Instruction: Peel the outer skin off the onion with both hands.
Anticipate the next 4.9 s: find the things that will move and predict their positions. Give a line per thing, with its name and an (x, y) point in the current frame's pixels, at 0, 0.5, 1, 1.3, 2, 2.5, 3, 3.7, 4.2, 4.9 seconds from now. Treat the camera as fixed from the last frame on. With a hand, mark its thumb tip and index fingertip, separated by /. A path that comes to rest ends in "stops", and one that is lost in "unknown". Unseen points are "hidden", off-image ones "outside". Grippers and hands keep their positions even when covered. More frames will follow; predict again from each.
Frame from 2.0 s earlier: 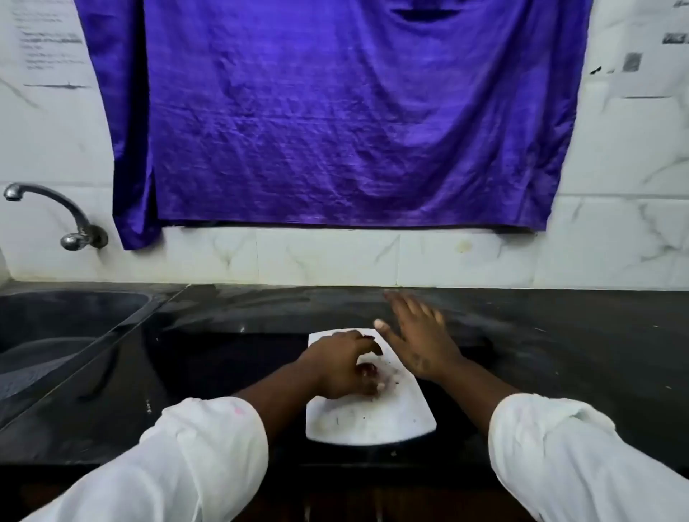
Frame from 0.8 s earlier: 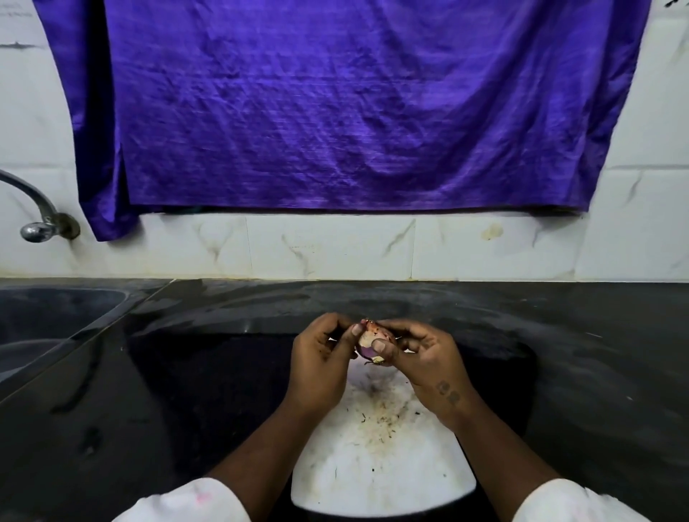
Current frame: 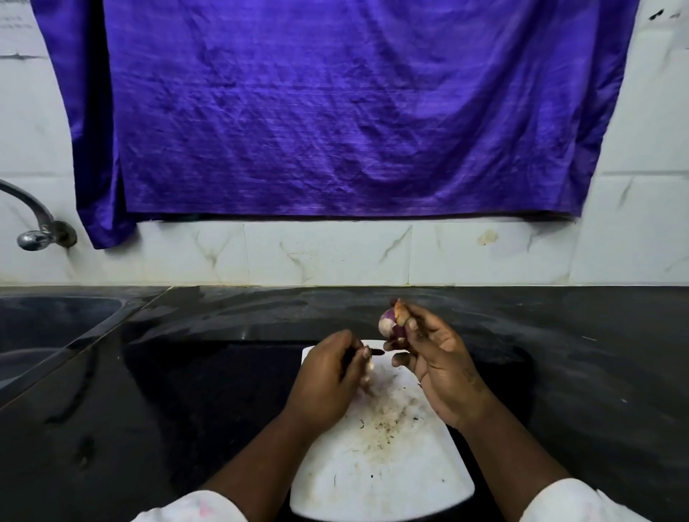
small red onion: (394, 322) (382, 335) (390, 325) (382, 338) (379, 337) (394, 324) (389, 337) (381, 343) stops
left hand: (364, 347)/(361, 363) (362, 340)/(355, 356) (361, 350)/(355, 369) (363, 338)/(354, 361) (358, 335)/(357, 357) (367, 353)/(358, 365) (358, 335)/(362, 344) (372, 337)/(371, 332) (356, 336)/(356, 348) (360, 342)/(356, 352)
right hand: (409, 322)/(394, 304) (387, 340)/(386, 318) (403, 322)/(391, 309) (389, 340)/(385, 315) (385, 344)/(383, 316) (407, 324)/(398, 308) (390, 336)/(387, 314) (373, 351)/(374, 327) (376, 350)/(373, 329) (379, 348)/(377, 329)

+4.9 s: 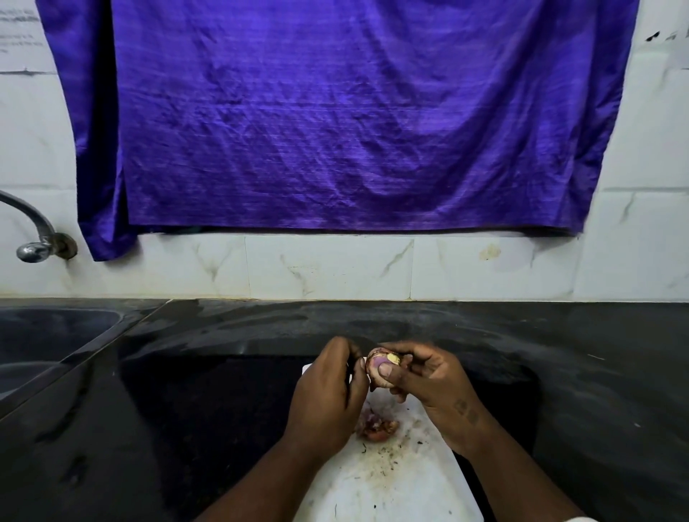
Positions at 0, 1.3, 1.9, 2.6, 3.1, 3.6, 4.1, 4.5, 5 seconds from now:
small red onion: (382, 367) (389, 361) (389, 359) (400, 358) (394, 357) (388, 367) (390, 361) (396, 356) (394, 366)
left hand: (363, 362)/(359, 372) (367, 359)/(365, 376) (359, 356)/(356, 374) (343, 348)/(341, 367) (364, 359)/(355, 387) (367, 360)/(357, 380) (355, 359)/(349, 372) (362, 373)/(362, 378) (379, 368)/(380, 351)
right hand: (383, 368)/(380, 348) (392, 356)/(382, 339) (397, 355)/(380, 340) (399, 355)/(390, 346) (389, 367)/(388, 340) (376, 388)/(384, 350) (395, 363)/(386, 342) (403, 350)/(388, 341) (392, 352)/(385, 352)

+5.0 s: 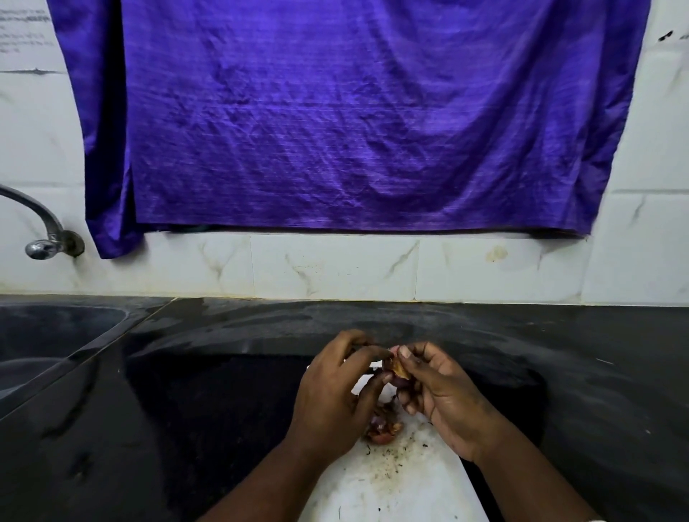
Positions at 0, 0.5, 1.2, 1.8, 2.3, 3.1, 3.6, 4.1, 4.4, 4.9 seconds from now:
small red onion: (399, 367) (396, 362) (398, 365) (398, 361) (397, 360) (400, 359) (390, 364) (383, 365) (383, 362) (382, 371)
left hand: (385, 369)/(385, 352) (377, 364)/(379, 358) (377, 371)/(380, 371) (380, 367)/(385, 352) (381, 366)/(378, 363) (393, 380)/(381, 375) (400, 390)/(383, 375) (391, 378)/(386, 359) (387, 374)/(391, 360) (377, 380)/(392, 356)
right hand: (398, 353)/(391, 354) (392, 369)/(391, 343) (386, 379)/(395, 346) (387, 383)/(397, 348) (387, 376)/(395, 342) (390, 370)/(402, 348) (378, 381)/(398, 359) (390, 360)/(391, 347) (401, 365)/(393, 354) (397, 380)/(400, 381)

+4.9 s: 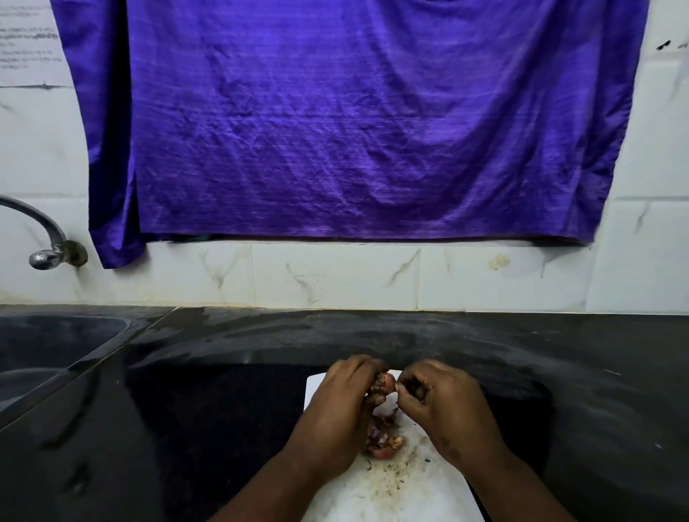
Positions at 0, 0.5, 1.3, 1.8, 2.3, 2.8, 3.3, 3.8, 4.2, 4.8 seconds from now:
small red onion: (382, 383) (387, 372) (376, 370) (383, 383) (384, 375) (376, 361) (385, 369) (396, 368) (393, 371) (393, 376)
left hand: (377, 392)/(392, 368) (383, 382)/(392, 361) (373, 389)/(382, 372) (367, 402)/(391, 367) (377, 392)/(383, 370) (377, 379)/(367, 364) (379, 368)/(384, 358) (371, 362)/(384, 367) (375, 378)/(379, 372) (373, 380)/(371, 386)
right hand: (398, 392)/(401, 393) (418, 366)/(417, 375) (403, 374)/(394, 383) (403, 395)/(401, 405) (408, 386)/(407, 396) (389, 397)/(408, 408) (389, 369)/(386, 358) (387, 379)/(394, 342) (386, 385)/(393, 355) (384, 388)/(390, 361)

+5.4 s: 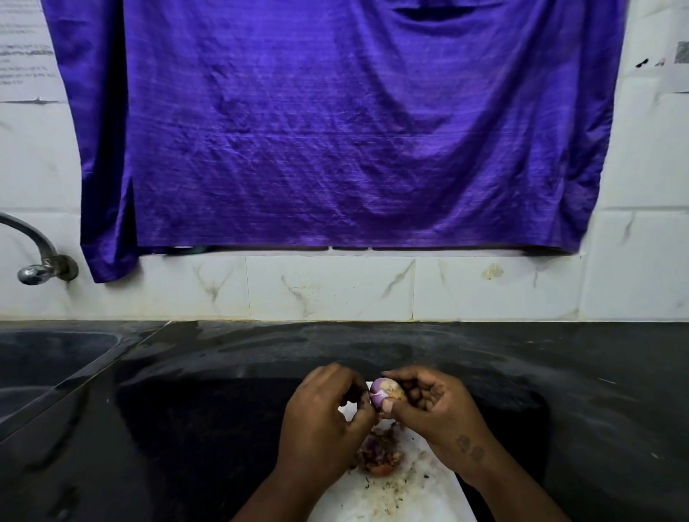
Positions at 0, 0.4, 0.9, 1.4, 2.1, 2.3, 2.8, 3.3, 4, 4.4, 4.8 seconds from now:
small red onion: (386, 395) (387, 398) (389, 397) (396, 389) (389, 397) (388, 399) (387, 403) (384, 403) (398, 395) (400, 401) (400, 403)
left hand: (370, 404)/(362, 406) (367, 396)/(363, 401) (371, 382)/(371, 394) (364, 384)/(363, 403) (371, 394)/(376, 380) (377, 392)/(383, 386) (376, 390)/(377, 399) (355, 395)/(369, 398) (386, 399)/(388, 383) (384, 405)/(387, 394) (383, 407)/(387, 405)
right hand: (380, 403)/(382, 378) (383, 402)/(380, 383) (387, 394)/(379, 380) (391, 387)/(386, 364) (381, 405)/(378, 381) (383, 401)/(376, 388) (386, 403)/(381, 394) (389, 403)/(376, 392) (397, 382)/(381, 395) (399, 384)/(384, 399) (398, 389)/(383, 404)

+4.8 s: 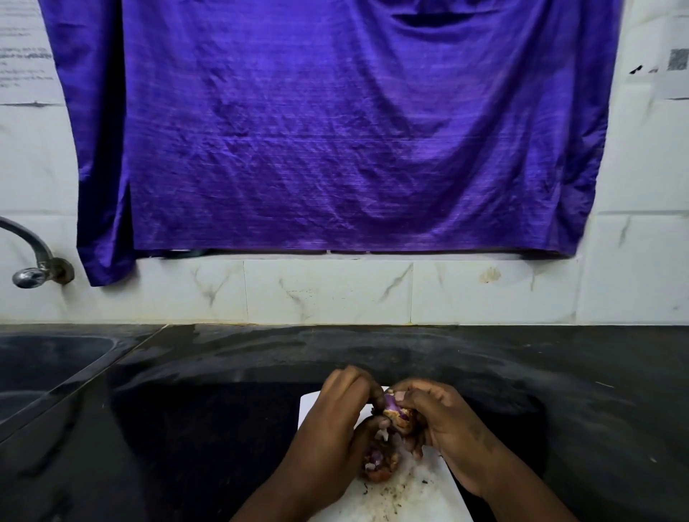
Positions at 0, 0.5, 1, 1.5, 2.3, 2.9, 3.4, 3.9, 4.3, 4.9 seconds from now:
small red onion: (398, 408) (399, 413) (400, 411) (400, 407) (398, 399) (385, 408) (379, 399) (385, 387) (388, 391) (387, 397)
left hand: (382, 412)/(385, 410) (381, 414)/(395, 401) (376, 416)/(388, 411) (380, 402)/(390, 400) (367, 391)/(370, 407) (370, 396)/(377, 402) (349, 384)/(355, 399) (361, 389)/(371, 386) (376, 393)/(382, 374) (373, 414)/(386, 399)
right hand: (397, 394)/(382, 409) (393, 389)/(386, 408) (395, 389)/(391, 413) (399, 389)/(391, 405) (405, 393)/(380, 388) (378, 411)/(373, 402) (378, 416)/(368, 381) (382, 412)/(380, 372) (381, 403)/(377, 366) (382, 404)/(372, 376)

